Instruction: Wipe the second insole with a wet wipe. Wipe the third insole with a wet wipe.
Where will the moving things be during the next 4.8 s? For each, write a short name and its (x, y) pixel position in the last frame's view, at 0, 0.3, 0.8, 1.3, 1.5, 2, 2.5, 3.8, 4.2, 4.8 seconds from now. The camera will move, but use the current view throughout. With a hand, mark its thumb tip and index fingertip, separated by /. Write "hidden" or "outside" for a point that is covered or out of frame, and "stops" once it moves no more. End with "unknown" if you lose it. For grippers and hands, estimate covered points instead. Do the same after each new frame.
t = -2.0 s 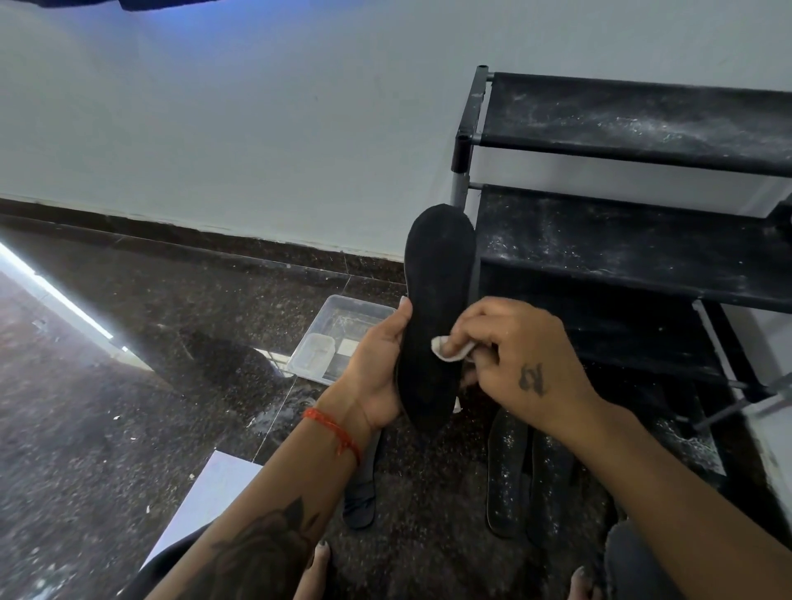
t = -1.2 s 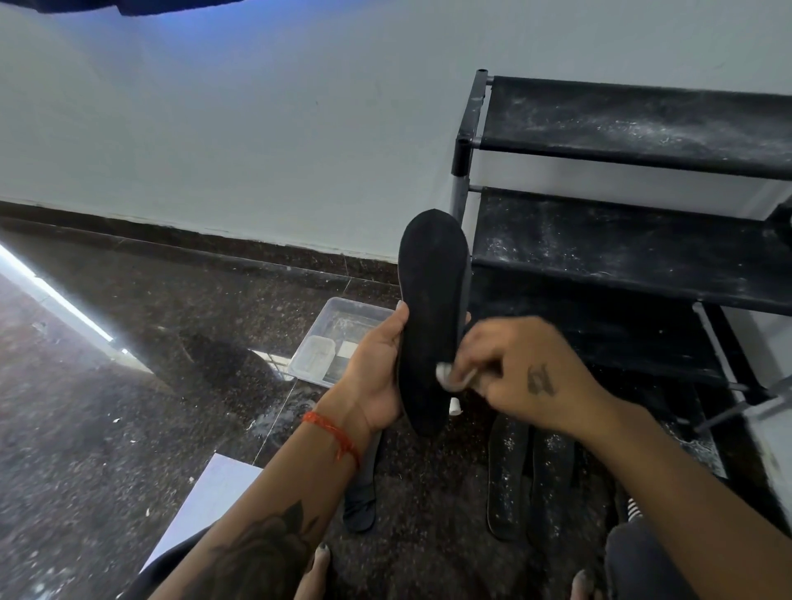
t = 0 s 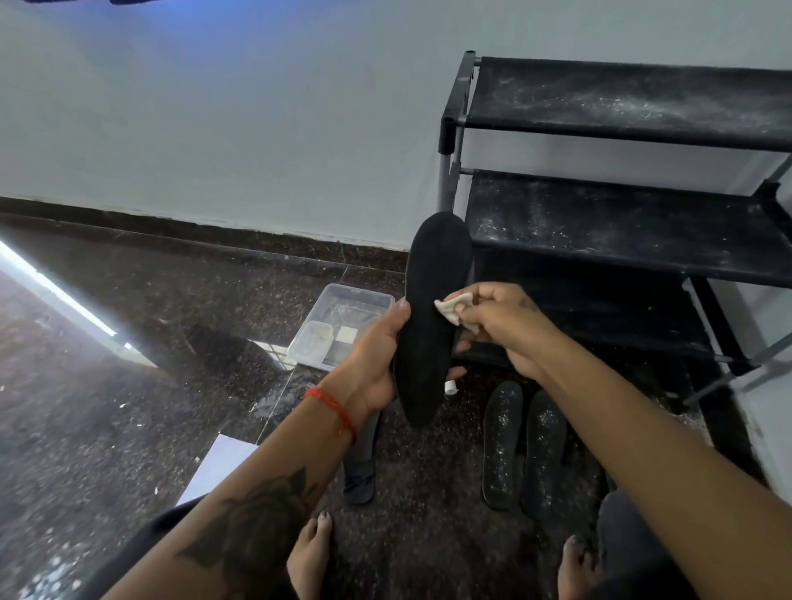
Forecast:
black insole: (429, 319) (419, 395) (407, 392) (403, 401) (406, 398) (420, 388) stops
dark grey insole: (501, 445) (501, 445) (501, 445) (501, 445) (501, 445) (501, 445) (507, 443) (561, 409) (558, 406) (549, 398)
white wet wipe: (454, 308) (439, 351) (421, 406) (408, 423) (417, 418) (511, 456) (512, 452) (559, 373) (609, 323) (632, 302)
left hand: (411, 304)/(444, 310) (402, 369)/(420, 365) (397, 421)/(398, 418) (386, 433)/(386, 431) (391, 426)/(388, 422) (476, 449)/(477, 441) (490, 445)/(493, 445) (533, 313)/(598, 348) (548, 311)/(619, 344) (525, 299)/(618, 342)
right hand: (459, 314)/(442, 305) (444, 354)/(430, 349) (423, 406)/(415, 403) (413, 425)/(404, 422) (417, 418)/(414, 417) (514, 451)/(515, 455) (516, 447)/(514, 450) (562, 376)/(552, 356) (632, 323)/(607, 308) (642, 308)/(625, 286)

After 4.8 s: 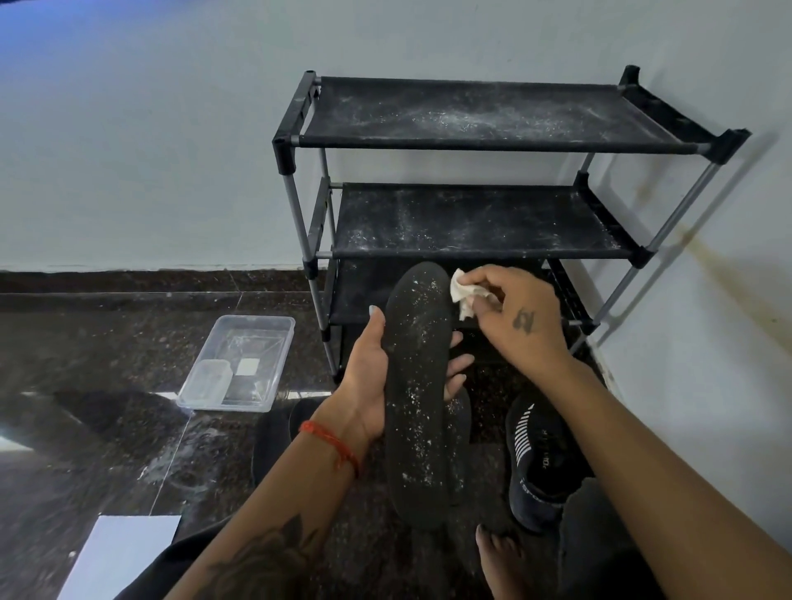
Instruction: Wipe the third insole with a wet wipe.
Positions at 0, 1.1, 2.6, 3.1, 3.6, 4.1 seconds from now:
dark grey insole: (416, 393) (405, 394) (407, 389) (403, 388) (403, 381) (405, 372)
white wet wipe: (465, 293) (416, 295) (483, 275) (456, 298) (438, 312) (408, 330)
left hand: (377, 306)/(457, 331) (381, 308)/(438, 330) (371, 302)/(441, 333) (377, 307)/(438, 332) (385, 308)/(433, 331) (382, 307)/(442, 338)
right hand: (474, 296)/(458, 280) (429, 310)/(417, 286) (492, 277)/(483, 254) (461, 304)/(451, 299) (447, 321)/(434, 312) (412, 337)/(403, 330)

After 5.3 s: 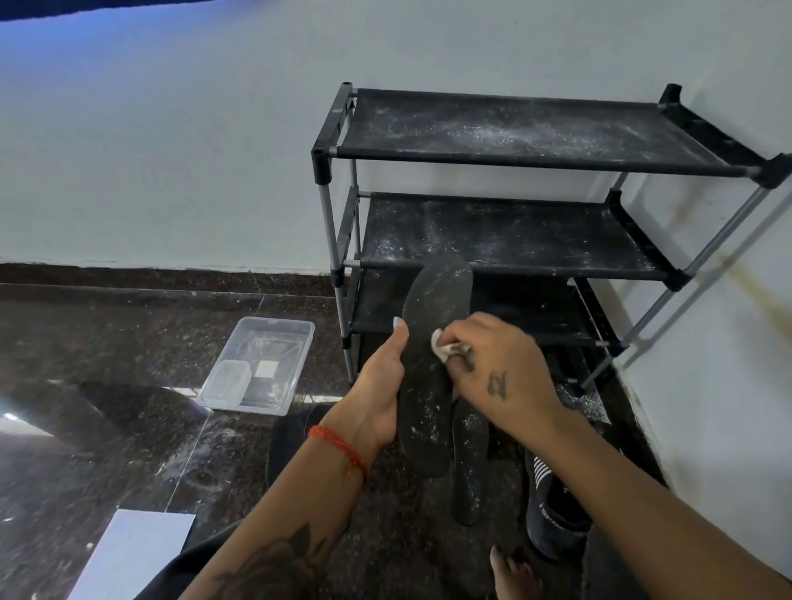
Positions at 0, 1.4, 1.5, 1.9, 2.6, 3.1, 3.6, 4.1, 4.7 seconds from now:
dark grey insole: (428, 367) (410, 353) (410, 354) (410, 358) (411, 359) (413, 361) (407, 365) (408, 361) (414, 369)
white wet wipe: (445, 348) (406, 416) (413, 428) (433, 390) (417, 431) (405, 430) (423, 455) (408, 406) (413, 390)
left hand: (405, 318)/(461, 344) (385, 310)/(442, 329) (382, 312)/(443, 332) (388, 315)/(441, 328) (376, 307)/(446, 335) (384, 305)/(448, 333) (378, 311)/(443, 336) (376, 307)/(438, 328) (388, 309)/(445, 331)
right hand: (449, 359)/(441, 351) (401, 424)/(393, 408) (406, 436)/(397, 432) (427, 403)/(420, 390) (413, 437)/(399, 433) (398, 438)/(389, 437) (421, 458)/(407, 460) (405, 413)/(389, 407) (420, 395)/(408, 396)

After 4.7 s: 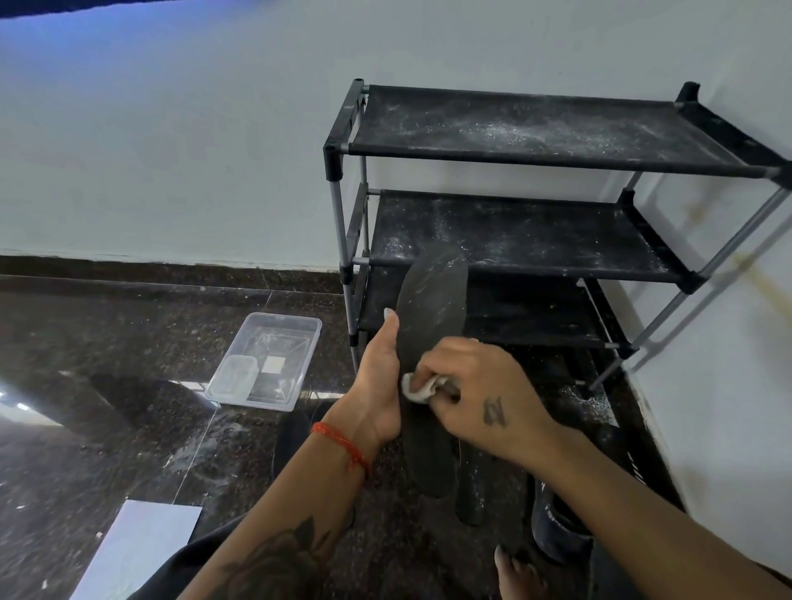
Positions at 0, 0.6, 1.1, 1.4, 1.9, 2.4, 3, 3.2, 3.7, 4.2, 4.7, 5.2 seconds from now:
dark grey insole: (423, 367) (422, 377) (420, 383) (426, 387) (431, 396) (435, 404) (427, 403) (425, 407) (424, 411) (426, 410) (425, 414) (427, 420)
white wet wipe: (422, 388) (439, 385) (438, 421) (439, 361) (453, 340) (479, 320) (454, 328) (426, 378) (418, 358) (428, 378) (407, 345) (469, 314)
left hand: (398, 307)/(454, 330) (390, 305)/(457, 329) (399, 311)/(453, 335) (398, 316)/(445, 335) (402, 310)/(462, 333) (418, 320)/(471, 335) (400, 310)/(459, 331) (405, 314)/(454, 331) (404, 310)/(460, 347) (398, 311)/(459, 333) (409, 312)/(454, 341) (422, 321)/(472, 338)
right hand: (429, 394)/(417, 394) (436, 389)/(440, 391) (448, 417)/(429, 430) (446, 365)/(431, 359) (458, 345)/(445, 327) (480, 320)/(471, 309) (457, 335)/(445, 318) (424, 378)/(418, 382) (424, 365)/(404, 358) (443, 378)/(422, 384) (409, 356)/(410, 354) (471, 314)/(463, 303)

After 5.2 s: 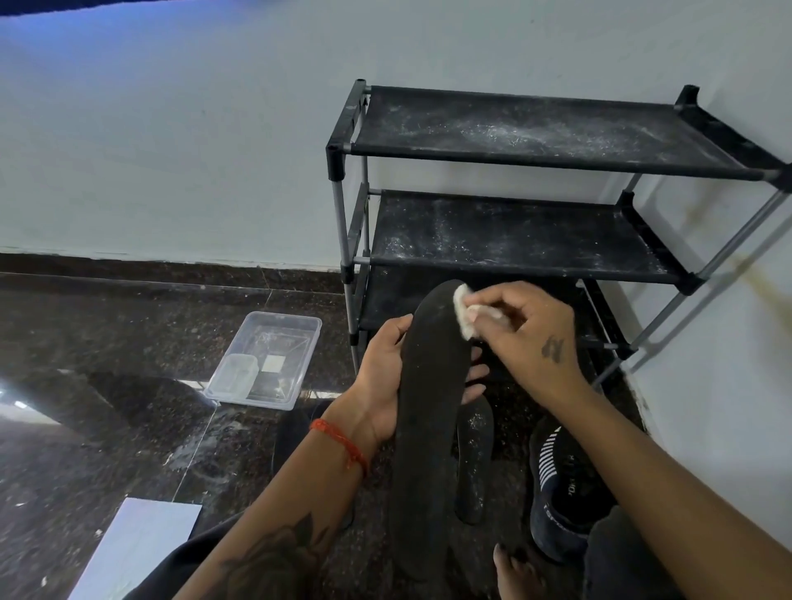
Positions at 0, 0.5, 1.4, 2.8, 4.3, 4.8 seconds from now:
white wet wipe: (470, 313) (486, 313) (418, 315) (443, 301) (450, 319) (462, 309)
left hand: (424, 320)/(473, 337) (411, 314)/(467, 342) (411, 314)/(462, 334) (412, 303)/(478, 336) (412, 308)/(476, 334) (414, 310)/(475, 339)
right hand: (472, 314)/(465, 302) (494, 312)/(481, 303) (422, 333)/(416, 320) (467, 323)/(442, 300) (449, 322)/(434, 306) (468, 317)/(457, 291)

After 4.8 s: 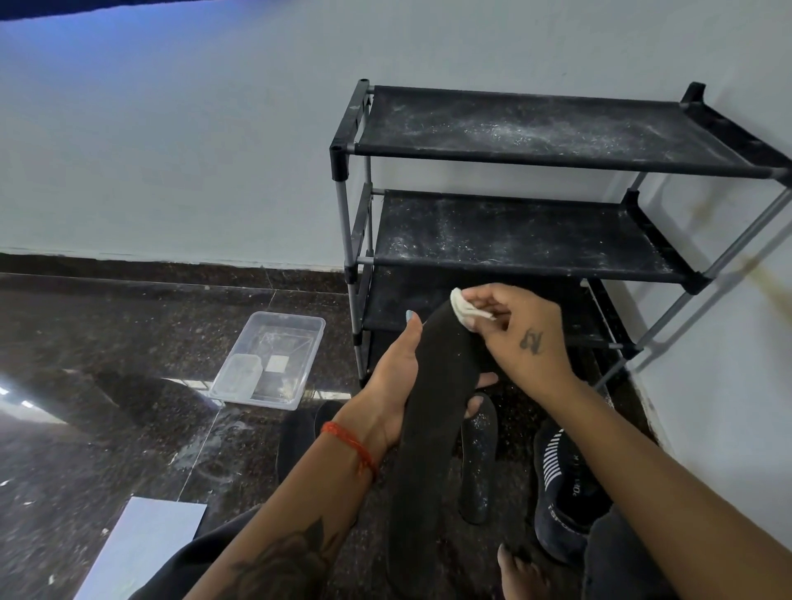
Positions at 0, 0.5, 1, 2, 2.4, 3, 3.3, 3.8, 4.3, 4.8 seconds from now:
white wet wipe: (467, 309) (481, 315) (463, 368) (471, 308) (487, 328) (483, 295) (447, 320) (468, 304) (470, 357) (437, 376)
left hand: (418, 310)/(480, 339) (409, 307)/(468, 338) (411, 312)/(468, 340) (421, 312)/(475, 340) (398, 307)/(455, 320) (400, 309)/(463, 325) (399, 310)/(463, 334) (397, 312)/(459, 331) (381, 306)/(446, 321) (384, 309)/(443, 325)
right hand: (472, 317)/(461, 291) (506, 316)/(484, 313) (487, 361)/(462, 367) (479, 313)/(465, 295) (512, 326)/(483, 323) (488, 292)/(474, 284) (458, 321)/(439, 311) (472, 311)/(460, 296) (494, 345)/(463, 350) (447, 380)/(427, 378)

